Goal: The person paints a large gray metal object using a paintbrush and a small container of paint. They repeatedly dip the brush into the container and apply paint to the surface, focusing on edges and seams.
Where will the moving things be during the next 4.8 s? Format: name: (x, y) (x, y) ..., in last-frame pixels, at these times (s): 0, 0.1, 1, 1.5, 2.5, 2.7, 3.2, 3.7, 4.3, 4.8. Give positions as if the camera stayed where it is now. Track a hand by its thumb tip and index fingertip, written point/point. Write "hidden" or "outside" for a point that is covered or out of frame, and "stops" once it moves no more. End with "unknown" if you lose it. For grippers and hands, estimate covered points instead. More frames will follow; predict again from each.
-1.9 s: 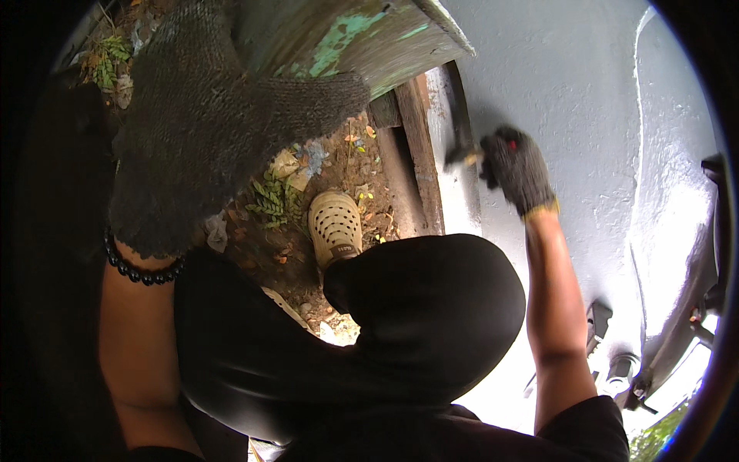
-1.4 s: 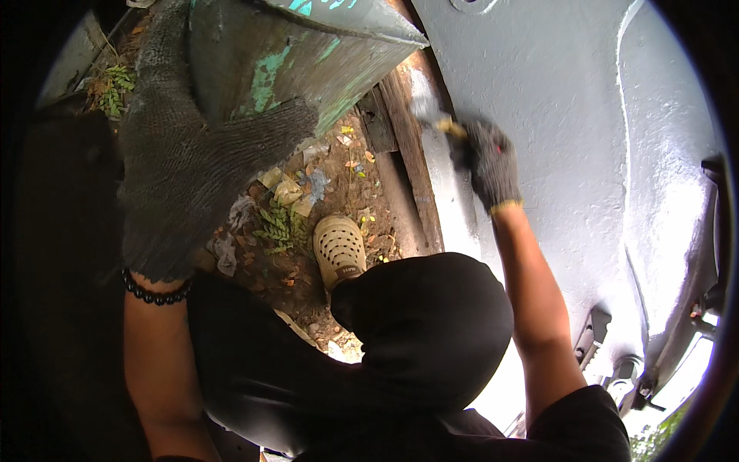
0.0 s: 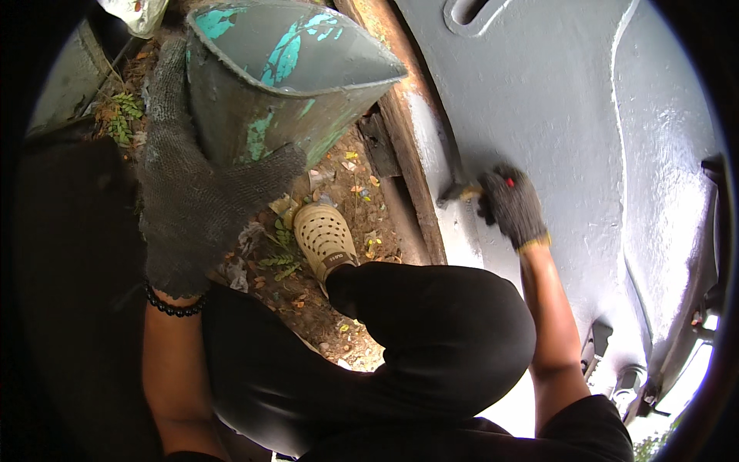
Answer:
gray and teal paint container: (283, 81) (276, 82) (259, 77) (259, 83) (266, 77) (263, 78) (273, 90) (258, 100) (268, 102) hidden
paintbrush with red-tipped handle: (470, 193) (451, 151) (429, 120) (434, 123) (427, 86) (440, 111) (433, 83) (449, 122) (459, 140) (436, 101)
left hand: (288, 141)/(211, 37) (285, 147)/(205, 42) (268, 143)/(186, 42) (273, 143)/(186, 47) (270, 138)/(189, 39) (268, 137)/(191, 45) (271, 144)/(195, 54) (254, 135)/(186, 56) (297, 143)/(262, 15) unknown
right hand: (482, 174)/(484, 186) (458, 142)/(463, 142) (442, 133)/(442, 119) (441, 109)/(437, 105) (439, 92)/(441, 89) (451, 125)/(448, 115) (425, 90)/(426, 81) (440, 120)/(450, 120) (448, 143)/(459, 146) (422, 101)/(430, 97)

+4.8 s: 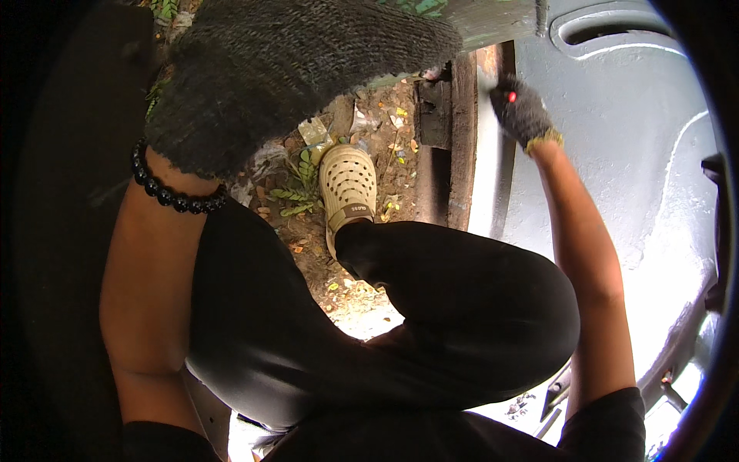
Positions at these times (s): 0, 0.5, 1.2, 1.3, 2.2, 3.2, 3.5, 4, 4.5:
paintbrush with red-tipped handle: (503, 95) (527, 50) (517, 58) (511, 70) (503, 99) (510, 30) (510, 79) (500, 77) (559, 87)
right hand: (491, 89)/(498, 89) (511, 49)/(506, 43) (495, 77)/(504, 81) (497, 75)/(508, 80) (494, 98)/(503, 107) (490, 35)/(488, 35) (504, 79)/(502, 69) (494, 61)/(501, 63) (577, 87)/(557, 81)

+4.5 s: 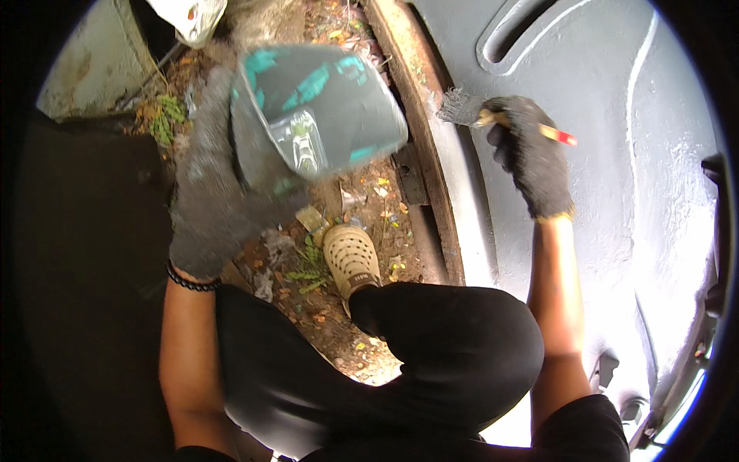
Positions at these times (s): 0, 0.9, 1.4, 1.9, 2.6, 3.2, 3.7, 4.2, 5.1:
gray and teal paint container: (314, 118) (338, 145) (381, 96) (285, 84) (301, 90) (257, 94) (315, 96) (274, 89) (264, 92)
paintbrush with red-tipped handle: (490, 118) (449, 140) (528, 166) (461, 120) (469, 147) (440, 65) (489, 202) (429, 51) (436, 74)
left hand: (295, 179)/(232, 75) (315, 210)/(264, 84) (383, 147)/(334, 58) (303, 127)/(226, 68) (312, 145)/(232, 61) (273, 148)/(189, 73) (310, 167)/(228, 64) (284, 154)/(192, 72) (283, 161)/(183, 78)
right hand: (503, 110)/(488, 111) (481, 123)/(447, 126) (555, 176)/(533, 162) (461, 111)/(454, 114) (465, 129)/(470, 134) (432, 68)/(435, 70) (480, 188)/(482, 200) (419, 46)/(426, 47) (432, 71)/(425, 66)

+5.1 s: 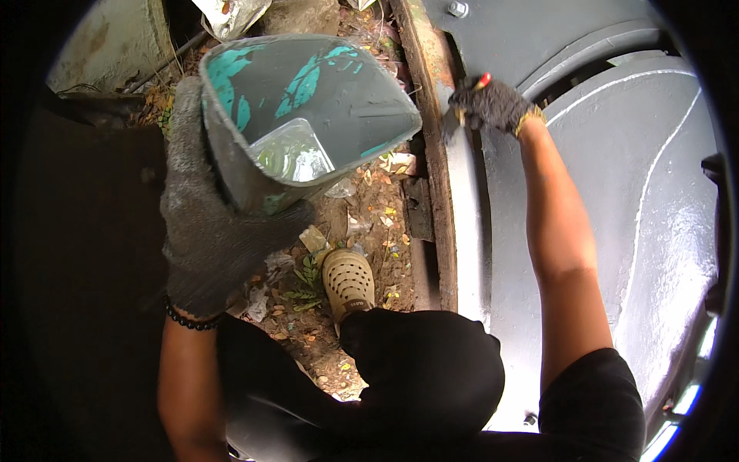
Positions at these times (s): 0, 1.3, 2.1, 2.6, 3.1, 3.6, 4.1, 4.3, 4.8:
gray and teal paint container: (300, 121) (279, 121) (292, 126) (299, 127) (285, 119) (272, 113) (299, 135) (297, 146) (339, 154)
paintbrush with red-tipped handle: (461, 111) (468, 62) (458, 92) (470, 126) (451, 57) (472, 97) (466, 115) (473, 186) (474, 155)
left hand: (310, 201)/(209, 84) (286, 201)/(190, 87) (305, 210)/(201, 88) (300, 205)/(209, 91) (292, 195)/(197, 85) (283, 186)/(184, 85) (304, 178)/(238, 93) (314, 192)/(240, 74) (317, 210)/(254, 101)
right hand: (457, 107)/(451, 101) (464, 68)/(462, 65) (460, 97)/(455, 88) (470, 125)/(467, 130) (447, 61)/(452, 65) (472, 96)/(470, 102) (463, 115)/(462, 107) (470, 185)/(469, 177) (470, 118)/(472, 110)

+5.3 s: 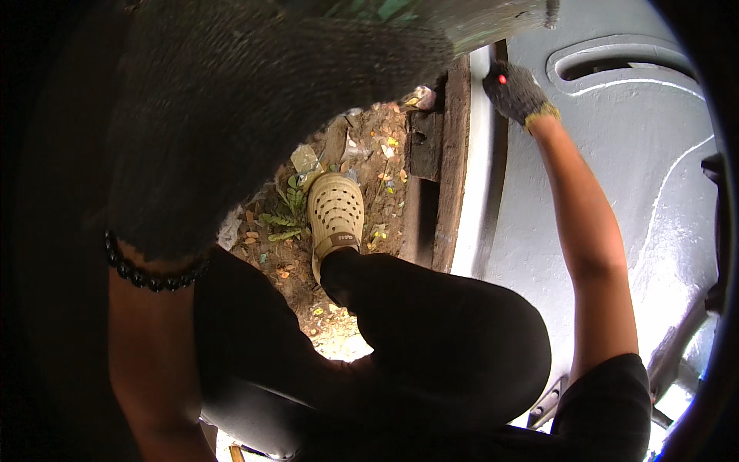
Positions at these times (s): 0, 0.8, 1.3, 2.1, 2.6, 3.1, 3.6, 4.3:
gray and teal paint container: (462, 18) (399, 29) (488, 17) (423, 39) (333, 59) (281, 40) outside outside
paintbrush with red-tipped handle: (498, 76) (494, 36) (504, 106) (506, 103) (507, 50) (483, 183) (470, 295) (504, 105)
left hand: (320, 95)/outside (265, 82)/outside (235, 89)/(188, 19) (190, 89)/(148, 41) (178, 86)/(141, 50) (240, 13)/outside outside (240, 8)/outside
right hand: (485, 81)/(492, 81) (486, 37)/(491, 37) (498, 109)/(505, 109) (496, 98)/(505, 101) (497, 53)/(501, 47) (484, 195)/(481, 176) (471, 293)/(470, 285) (502, 108)/(500, 110)

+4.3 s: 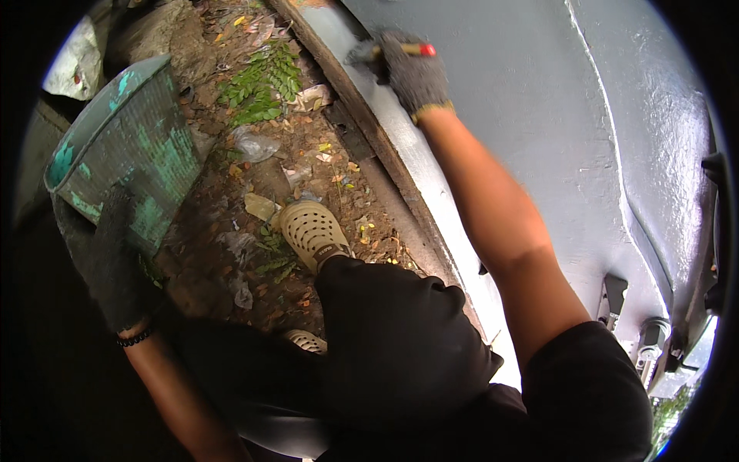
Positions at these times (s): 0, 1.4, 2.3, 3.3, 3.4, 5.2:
gray and teal paint container: (125, 152) (136, 134) (138, 165) (142, 186) (138, 180) (149, 175)
paintbrush with red-tipped handle: (381, 51) outside outside outside outside outside
left hand: (119, 186)/(77, 163) (165, 172)/(85, 157) (163, 220)/(104, 211) (153, 255)/(115, 235) (157, 244)/(111, 232) (157, 255)/(125, 236)
right hand: (379, 56)/(384, 57) outside outside outside outside outside

